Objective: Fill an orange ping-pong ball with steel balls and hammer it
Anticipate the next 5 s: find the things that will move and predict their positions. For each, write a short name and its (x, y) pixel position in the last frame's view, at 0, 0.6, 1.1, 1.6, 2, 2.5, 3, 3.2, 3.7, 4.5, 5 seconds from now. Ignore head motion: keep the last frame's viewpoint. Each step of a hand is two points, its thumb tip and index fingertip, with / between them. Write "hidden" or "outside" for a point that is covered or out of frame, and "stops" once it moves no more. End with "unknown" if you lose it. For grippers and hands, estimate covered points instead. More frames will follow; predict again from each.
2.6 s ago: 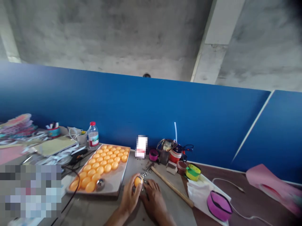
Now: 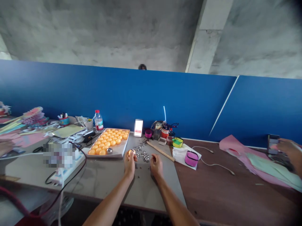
orange ping-pong ball: (132, 153) (127, 160) (132, 162) (138, 159) (136, 161) (138, 160) (137, 160) (138, 161) stops
left hand: (132, 151)/(133, 152) (127, 159)/(128, 159) (134, 161)/(133, 159) (141, 158)/(139, 156) (138, 162)/(135, 158) (140, 162)/(138, 157) (138, 161)/(137, 156) (139, 161)/(138, 157) (140, 162)/(139, 158) stops
right hand: (152, 158)/(150, 156) (140, 173)/(139, 172) (149, 161)/(147, 157) (149, 159)/(147, 161) (151, 159)/(149, 160) (148, 160)/(146, 159) (147, 161)/(146, 159) (147, 161)/(146, 160) (145, 162)/(145, 163) (142, 164)/(143, 164) (142, 164)/(143, 165)

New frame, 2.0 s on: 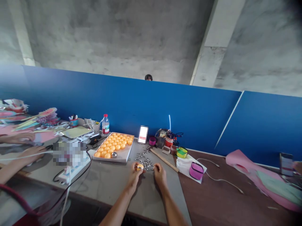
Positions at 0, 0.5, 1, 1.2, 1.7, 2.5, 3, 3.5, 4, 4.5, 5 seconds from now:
right hand: (155, 166)/(153, 167) (152, 167)/(150, 166) (151, 167)/(150, 166) (151, 168)/(150, 166) (149, 169)/(149, 169) (146, 170)/(146, 170) stops

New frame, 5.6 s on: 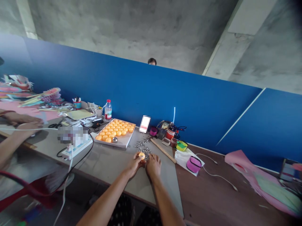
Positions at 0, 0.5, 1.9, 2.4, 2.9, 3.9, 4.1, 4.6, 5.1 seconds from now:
wooden-handled hammer: (162, 150) (162, 150) (162, 150) (162, 150) (162, 150) (162, 150) (162, 150) (158, 150) (163, 143)
right hand: (150, 160)/(148, 155) (153, 158)/(150, 159) (147, 157)/(147, 157) (146, 158)/(145, 158) (145, 158)/(145, 159) (160, 155)/(160, 154) (166, 160)/(169, 155) (164, 157)/(165, 158) (166, 154)/(163, 156)

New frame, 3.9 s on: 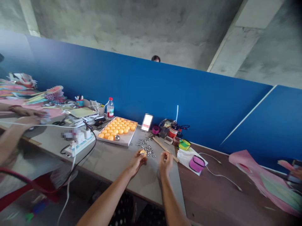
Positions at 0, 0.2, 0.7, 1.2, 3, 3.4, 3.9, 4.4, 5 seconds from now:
orange ping-pong ball: (143, 153) (143, 153) (143, 154) (141, 152) (131, 148) stops
wooden-handled hammer: (165, 149) (165, 149) (160, 149) (166, 141) (146, 155) (151, 154) (146, 154) (152, 154) (150, 154)
left hand: (145, 154)/(143, 150) (145, 154)/(143, 151) (145, 154)/(143, 151) (142, 150)/(142, 152) (129, 142)/(134, 147) (127, 142)/(133, 146) (129, 142)/(134, 146) (130, 142)/(134, 145) (132, 143)/(133, 142)
right hand: (162, 154)/(162, 153) (168, 158)/(171, 153) (166, 156)/(167, 156) (168, 152)/(165, 154) (155, 164)/(157, 170) stops

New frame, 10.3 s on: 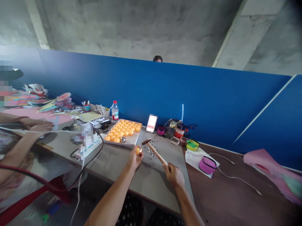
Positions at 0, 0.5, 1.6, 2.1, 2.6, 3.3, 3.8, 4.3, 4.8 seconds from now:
orange ping-pong ball: (138, 150) (139, 151) (142, 148) (144, 148) (147, 150) (148, 150) (149, 151) (151, 153) (152, 153)
wooden-handled hammer: (159, 156) (154, 157) (172, 151) stops
left hand: (137, 144)/(139, 147) (135, 144)/(138, 147) (143, 146)/(143, 145) (145, 146)/(144, 144) (148, 150)/(148, 145) (148, 150)/(148, 146) (150, 151)/(149, 148) (152, 153)/(151, 149) (152, 154)/(152, 149)
right hand: (164, 165)/(166, 172) (162, 166)/(165, 173) (179, 161)/(179, 161) (165, 155)/(165, 151) unknown

